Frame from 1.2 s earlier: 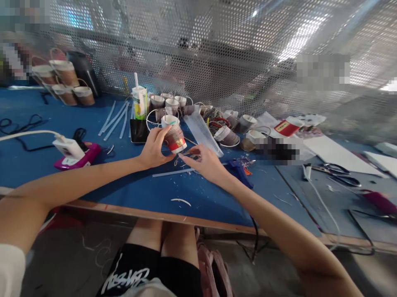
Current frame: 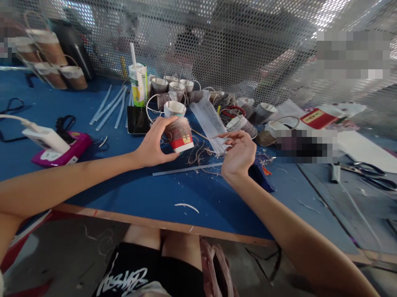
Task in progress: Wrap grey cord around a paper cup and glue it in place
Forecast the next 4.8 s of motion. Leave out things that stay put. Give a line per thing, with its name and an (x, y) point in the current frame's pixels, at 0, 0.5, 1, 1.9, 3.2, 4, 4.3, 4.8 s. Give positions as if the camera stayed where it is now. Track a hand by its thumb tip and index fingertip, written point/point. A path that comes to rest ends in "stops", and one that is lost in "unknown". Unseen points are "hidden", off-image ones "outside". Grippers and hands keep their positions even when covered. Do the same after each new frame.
red paper cup wrapped in cord: (181, 135) (182, 137) (183, 138) (184, 137) (181, 132) (173, 120) (174, 120) (178, 130)
blue hot glue gun: (258, 172) (258, 172) (258, 172) (258, 172) (258, 172) (258, 162) (304, 146) (237, 148)
left hand: (182, 152)/(179, 118) (182, 156)/(183, 121) (181, 156)/(180, 121) (180, 158)/(175, 121) (182, 148)/(175, 115) (180, 137)/(163, 109) (178, 137)/(164, 108) (178, 144)/(176, 113)

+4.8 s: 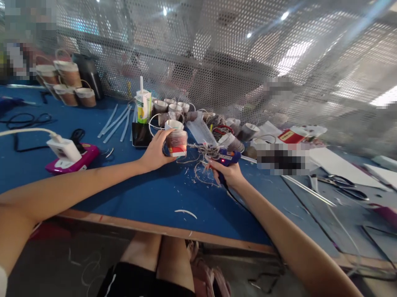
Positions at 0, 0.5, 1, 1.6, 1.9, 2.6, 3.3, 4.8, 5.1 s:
blue hot glue gun: (227, 159) (219, 161) (220, 161) (222, 162) (223, 160) (224, 159) hidden (237, 180) (237, 180)
left hand: (177, 156)/(176, 130) (179, 160)/(179, 134) (178, 159)/(178, 135) (176, 159)/(176, 135) (177, 158)/(175, 134) (178, 158)/(174, 133) (175, 153)/(173, 130) (179, 160)/(178, 135) (181, 163)/(177, 136)
right hand: (206, 157)/(209, 165) (199, 164)/(206, 169) (201, 166)/(207, 169) (205, 168)/(209, 169) (208, 166)/(210, 167) (207, 165)/(213, 168) unknown

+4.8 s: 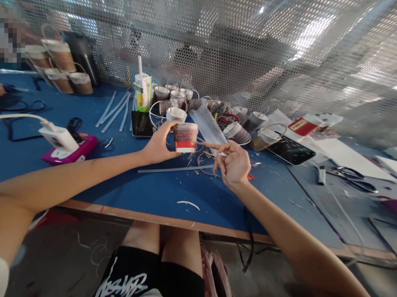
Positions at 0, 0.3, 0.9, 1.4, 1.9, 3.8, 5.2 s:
red paper cup wrapped in cord: (185, 138) (186, 138) (186, 139) (190, 144) (187, 141) (179, 128) (182, 136)
blue hot glue gun: (250, 172) (250, 172) (250, 172) (250, 172) (250, 172) hidden (225, 150)
left hand: (182, 151)/(181, 125) (184, 154)/(180, 125) (184, 157)/(180, 127) (183, 165)/(186, 128) (186, 153)/(184, 124) (178, 143)/(169, 118) (183, 150)/(181, 123)
right hand: (230, 142)/(221, 153) (220, 146)/(209, 155) (223, 149)/(211, 157) (193, 165)/(215, 128) (195, 167)/(196, 145) unknown

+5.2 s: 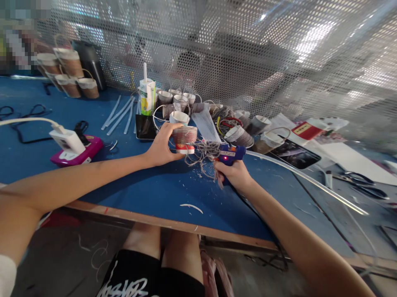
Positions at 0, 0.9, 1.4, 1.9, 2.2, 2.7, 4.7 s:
red paper cup wrapped in cord: (185, 139) (184, 137) (188, 144) (188, 144) (190, 146) stops
blue hot glue gun: (228, 153) (233, 153) (232, 159) (243, 155) (236, 156) (245, 152) (200, 184)
left hand: (186, 153)/(184, 127) (183, 151)/(181, 125) (189, 158)/(190, 129) (187, 157)/(189, 129) (188, 159)/(189, 131) (186, 157)/(185, 132) (231, 279)/(212, 270)
right hand: (214, 164)/(218, 166) (217, 161)/(222, 167) (208, 155)/(207, 162) (221, 150)/(220, 153) (216, 151)/(213, 154) (220, 147)/(223, 154) (209, 192)/(203, 190)

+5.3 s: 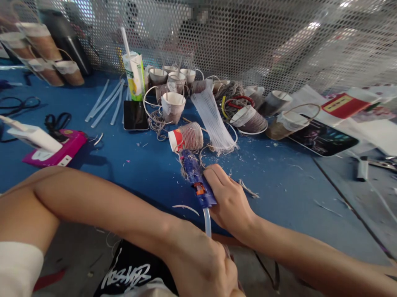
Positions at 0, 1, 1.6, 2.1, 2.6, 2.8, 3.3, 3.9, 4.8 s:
left hand: (224, 279)/(209, 275) (228, 285)/(209, 269) (215, 280)/(200, 269) (221, 272)/(206, 275) (217, 285)/(210, 286) (217, 278)/(210, 285) (220, 280)/(212, 279) (233, 279)/(210, 278) (238, 275)/(211, 275)

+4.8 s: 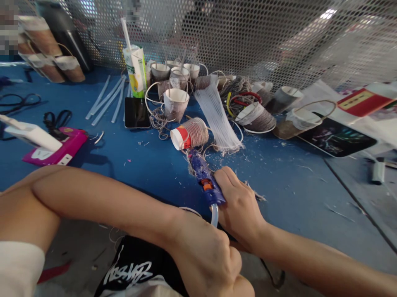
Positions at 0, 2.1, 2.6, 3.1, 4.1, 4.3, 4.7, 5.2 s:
red paper cup wrapped in cord: (189, 134) (189, 136) (181, 121) (182, 123) (185, 130) stops
blue hot glue gun: (206, 179) (297, 164) (295, 173) (293, 181) stops
grey cord: (189, 163) (189, 163) (189, 163) (213, 156) (203, 158) (202, 167) (208, 154) (207, 155)
left hand: (244, 284)/(215, 284) (179, 148)/(200, 112) (188, 138)/(172, 108) (183, 133)/(167, 110) (190, 148)/(173, 111) stops
right hand: (217, 186)/(213, 191) (299, 176)/(313, 177) (282, 147)/(293, 142) (224, 175)/(214, 164) (217, 168)/(212, 169) (207, 174)/(203, 173) (247, 142)/(233, 157) (241, 139)/(228, 153)

